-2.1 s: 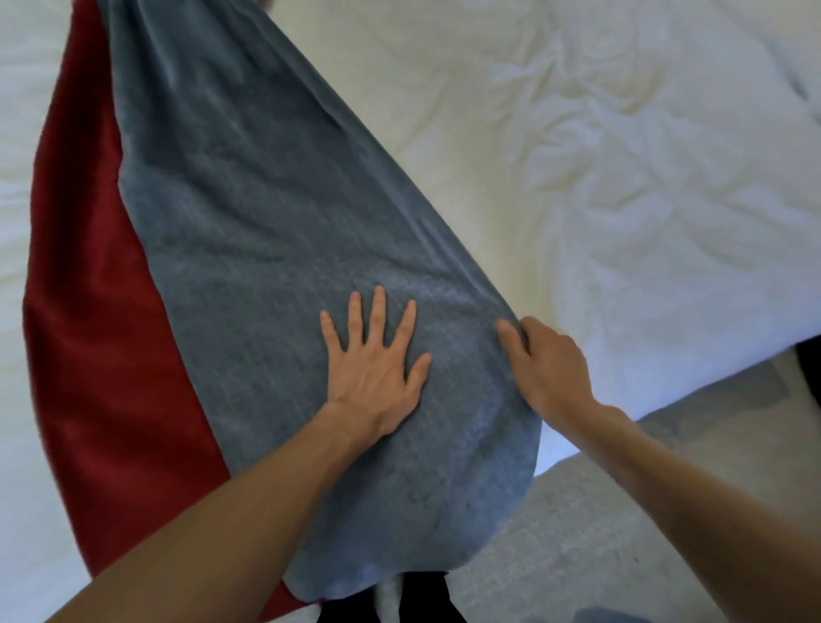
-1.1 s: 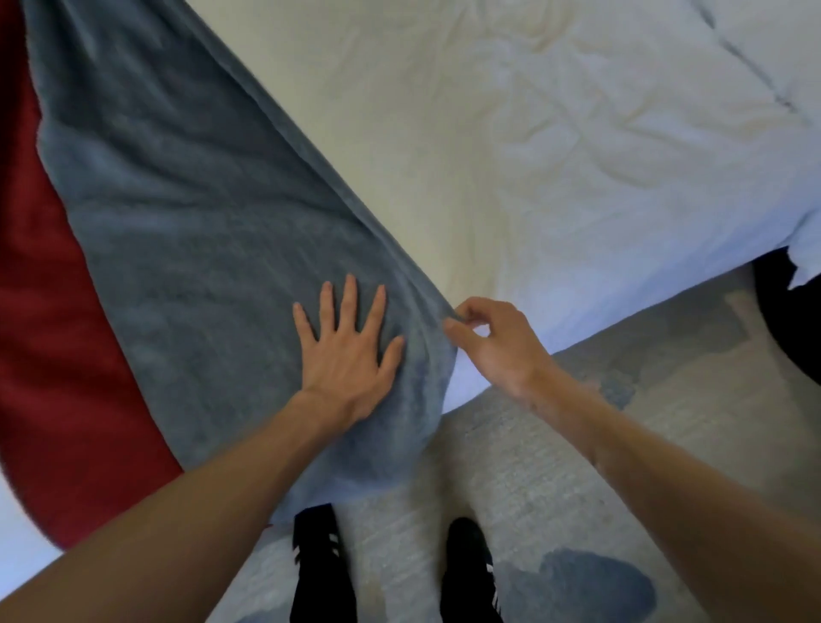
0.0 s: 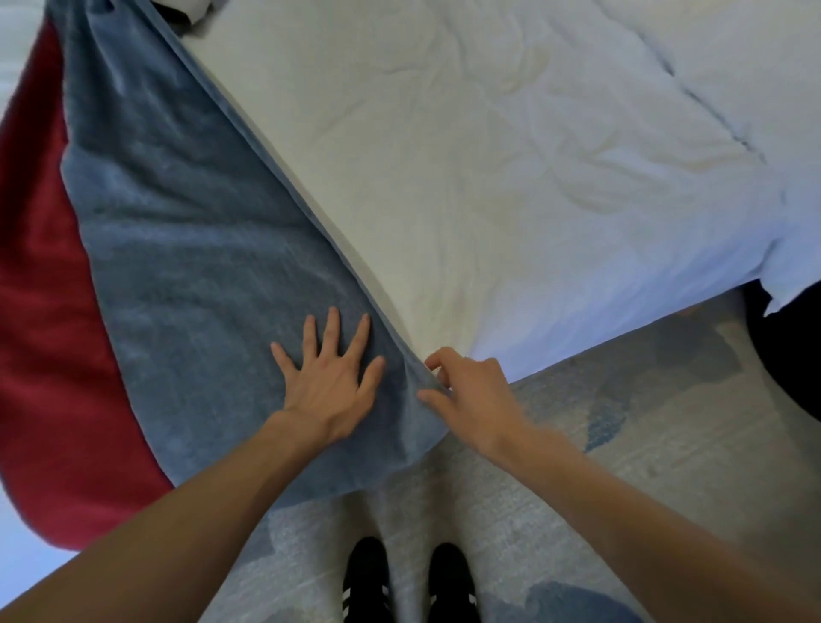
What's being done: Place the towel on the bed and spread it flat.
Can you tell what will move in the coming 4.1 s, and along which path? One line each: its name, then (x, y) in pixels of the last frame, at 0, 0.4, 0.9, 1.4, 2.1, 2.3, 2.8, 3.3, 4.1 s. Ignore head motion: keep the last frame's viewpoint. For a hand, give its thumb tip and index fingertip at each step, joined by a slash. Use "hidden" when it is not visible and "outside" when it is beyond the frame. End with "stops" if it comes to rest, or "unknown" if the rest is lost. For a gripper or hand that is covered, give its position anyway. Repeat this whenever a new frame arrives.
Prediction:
blue-gray towel with red stripe: (180, 263) (189, 275) (208, 277) (272, 216) (272, 216) (272, 216) (272, 216) (272, 216) (263, 187)
left hand: (379, 354)/(364, 309) (385, 361)/(368, 313) (357, 377)/(339, 324) (210, 398)/(182, 353) (3, 362)/(6, 318) (24, 293)/(29, 254) (38, 203)/(61, 178) (9, 202)/(35, 185) outside
right hand: (415, 384)/(422, 373) (456, 381)/(466, 384) (455, 382)/(454, 354) (275, 401)/(271, 355) (13, 348)/(24, 307) (23, 306)/(43, 273) (9, 239)/(36, 218) outside outside

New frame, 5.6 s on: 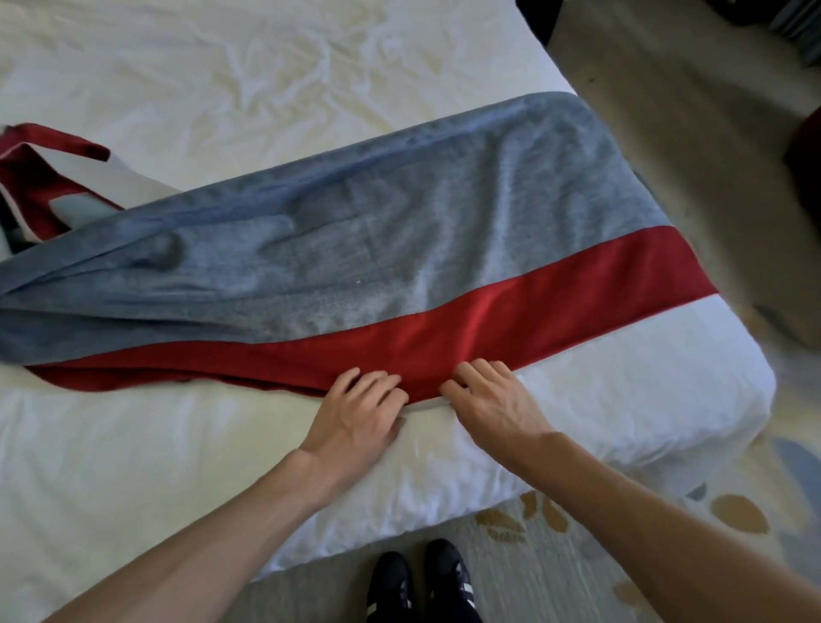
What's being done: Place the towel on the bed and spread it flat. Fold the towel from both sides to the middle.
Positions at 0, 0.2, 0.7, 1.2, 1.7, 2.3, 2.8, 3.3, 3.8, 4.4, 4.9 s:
blue-gray towel with red stripe: (366, 257) (364, 254) (361, 256) (362, 259) (370, 270) (338, 306) (303, 330) (285, 316) (268, 333) (290, 290) (256, 274)
left hand: (394, 423)/(395, 407) (386, 422)/(385, 410) (395, 409)/(391, 389) (413, 404)/(386, 340) (379, 360)/(359, 313) (199, 233)/(184, 193) (137, 190)/(134, 194) (168, 137)/(165, 134) (168, 164)/(169, 157) outside outside
right hand: (474, 401)/(461, 402) (479, 407)/(466, 410) (447, 396)/(462, 411) (426, 390)/(438, 337) (411, 353)/(414, 305) (258, 228)/(255, 184) (230, 179)/(220, 185) (236, 126)/(232, 127) (207, 164)/(222, 144) (77, 241)/(70, 207) outside

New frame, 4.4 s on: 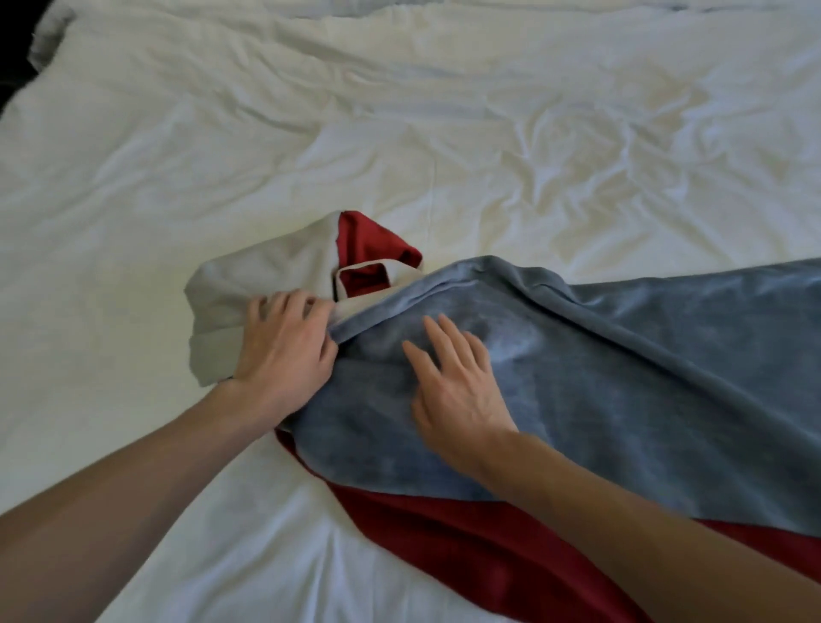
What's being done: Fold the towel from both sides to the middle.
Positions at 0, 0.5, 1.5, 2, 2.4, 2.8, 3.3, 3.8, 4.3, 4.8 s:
blue-gray towel with red stripe: (500, 379) (373, 376) (412, 339) (451, 349) (449, 342) (449, 348) (465, 350) (449, 383) (330, 396) (264, 417)
left hand: (327, 333)/(326, 316) (178, 390)/(181, 335) (301, 252)/(285, 180) (355, 285)/(361, 231) (355, 268)/(358, 228) (342, 284)/(312, 234) (308, 289)/(314, 286) (271, 322)/(265, 301) (194, 439)/(191, 444) (156, 361)/(158, 315)
right hand: (421, 385)/(413, 339) (209, 371)/(196, 333) (401, 221)/(389, 217) (470, 267)/(476, 248) (371, 274)/(355, 226) (407, 240)/(403, 235) (341, 315)/(347, 283) (289, 376)/(282, 376) (183, 386)/(174, 377) (107, 509)/(106, 500)

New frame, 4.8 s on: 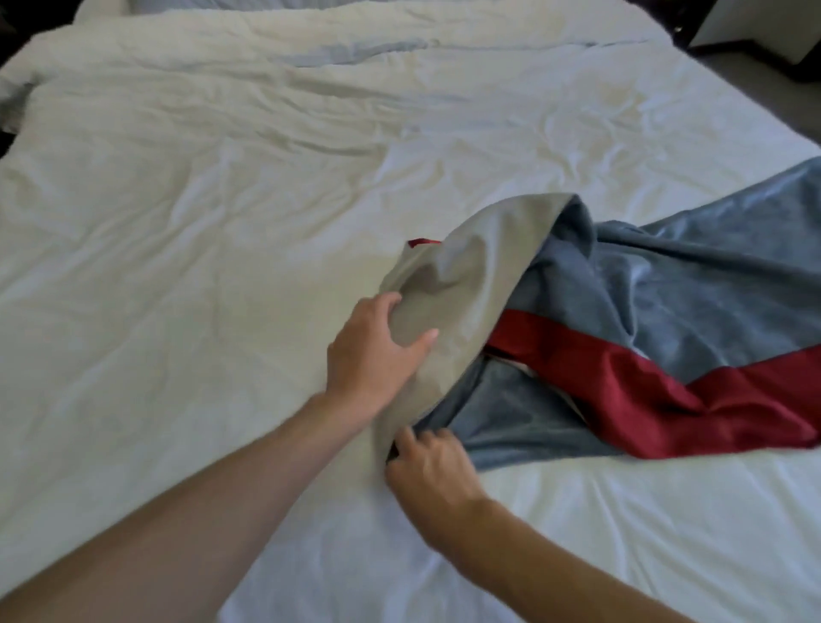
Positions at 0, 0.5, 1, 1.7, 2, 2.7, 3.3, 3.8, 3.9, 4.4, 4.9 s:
blue-gray towel with red stripe: (584, 328) (619, 336) (609, 332) (597, 343) (576, 392) (510, 498) (418, 589) (386, 608) (393, 599) (415, 571) outside
left hand: (436, 328)/(400, 298) (509, 338)/(479, 283) (486, 471)/(490, 453) (428, 533)/(442, 542) (354, 600)/(365, 613) outside outside outside outside outside outside
right hand: (403, 498)/(405, 486) (420, 448)/(439, 447) (515, 491)/(519, 475) (535, 560)/(518, 540) outside/(449, 610) outside outside outside outside outside outside

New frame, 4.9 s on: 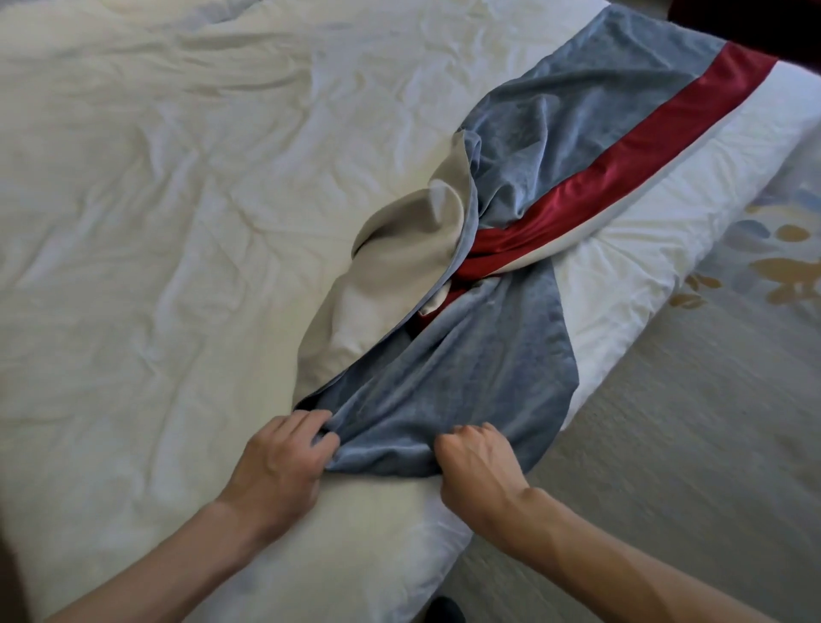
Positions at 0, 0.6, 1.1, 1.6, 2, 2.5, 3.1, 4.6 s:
blue-gray towel with red stripe: (488, 257) (462, 306) (395, 374) (366, 395) (345, 404) (352, 402) (312, 419) (443, 235)
left hand: (308, 448)/(316, 461) (297, 514)/(301, 518) (177, 549)/(194, 540) (100, 571)/(142, 546) (197, 585)/(211, 559) (244, 587)/(244, 561) outside (393, 315)/(379, 297)
right hand: (455, 457)/(440, 463) (423, 535)/(414, 531) outside outside (224, 609)/(225, 594) (309, 541)/(306, 530) outside (455, 257)/(422, 235)

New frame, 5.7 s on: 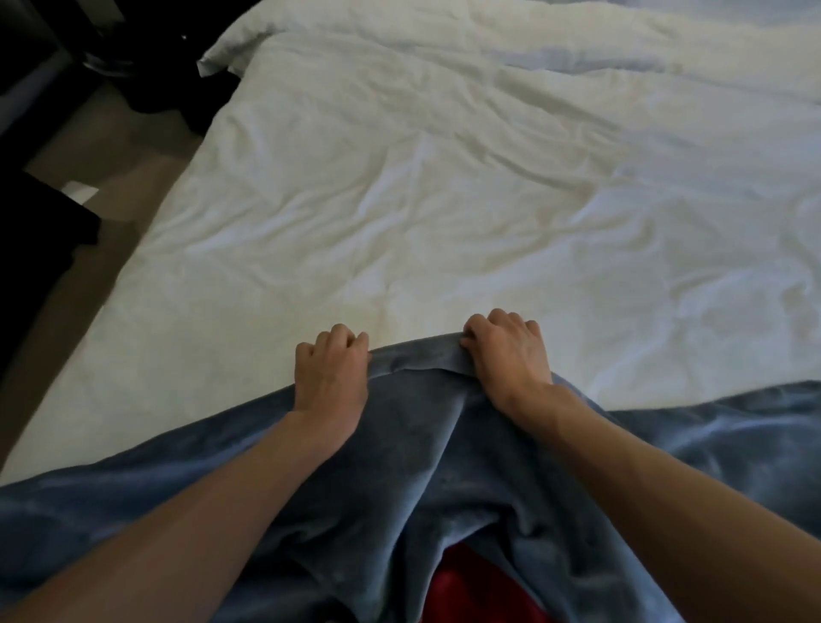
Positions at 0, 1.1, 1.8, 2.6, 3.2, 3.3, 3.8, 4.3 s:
blue-gray towel with red stripe: (436, 475) (409, 573) outside outside outside outside outside (44, 620)
left hand: (357, 352)/(364, 342) (291, 612)/(287, 564) outside outside outside outside outside outside
right hand: (468, 331)/(472, 338) (391, 621)/(386, 579) outside outside outside outside outside outside

